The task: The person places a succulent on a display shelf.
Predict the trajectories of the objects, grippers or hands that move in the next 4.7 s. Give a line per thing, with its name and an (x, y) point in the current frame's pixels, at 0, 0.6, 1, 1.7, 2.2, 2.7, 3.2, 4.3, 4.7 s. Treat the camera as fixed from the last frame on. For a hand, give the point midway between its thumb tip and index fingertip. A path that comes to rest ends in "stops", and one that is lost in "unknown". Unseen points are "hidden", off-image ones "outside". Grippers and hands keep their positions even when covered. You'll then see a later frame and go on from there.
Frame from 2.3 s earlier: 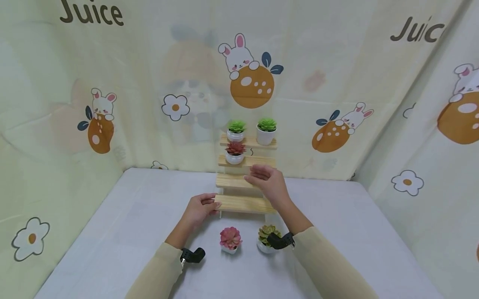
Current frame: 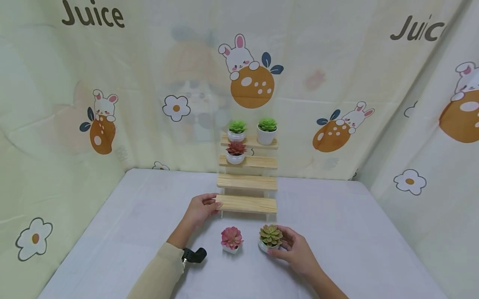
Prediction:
olive-green succulent in white pot: (270, 238) (270, 238) (270, 236) (268, 216) (267, 207) (268, 198) (268, 189) (269, 168) (269, 162)
right hand: (277, 235) (275, 235) (275, 232) (275, 215) (274, 206) (273, 197) (275, 188) (276, 168) (275, 161)

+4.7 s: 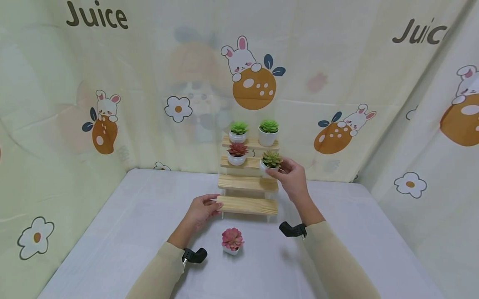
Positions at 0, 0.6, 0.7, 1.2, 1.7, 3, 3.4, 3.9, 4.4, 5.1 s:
olive-green succulent in white pot: (270, 164) (267, 158) stops
right hand: (277, 162) (272, 158) (272, 158) (271, 157) (272, 156) (274, 182) (260, 207) (244, 234) (241, 239) (241, 240)

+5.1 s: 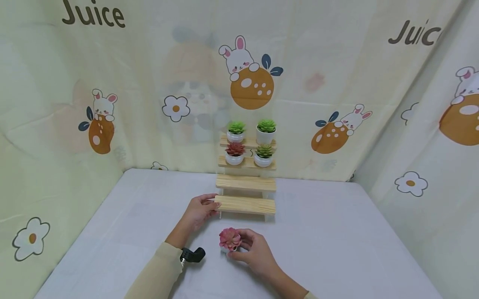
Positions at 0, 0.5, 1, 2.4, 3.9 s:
pink succulent in white pot: (231, 241) (229, 240) (229, 235) (233, 195) (233, 176)
right hand: (239, 240) (238, 239) (239, 233) (243, 194) (243, 176)

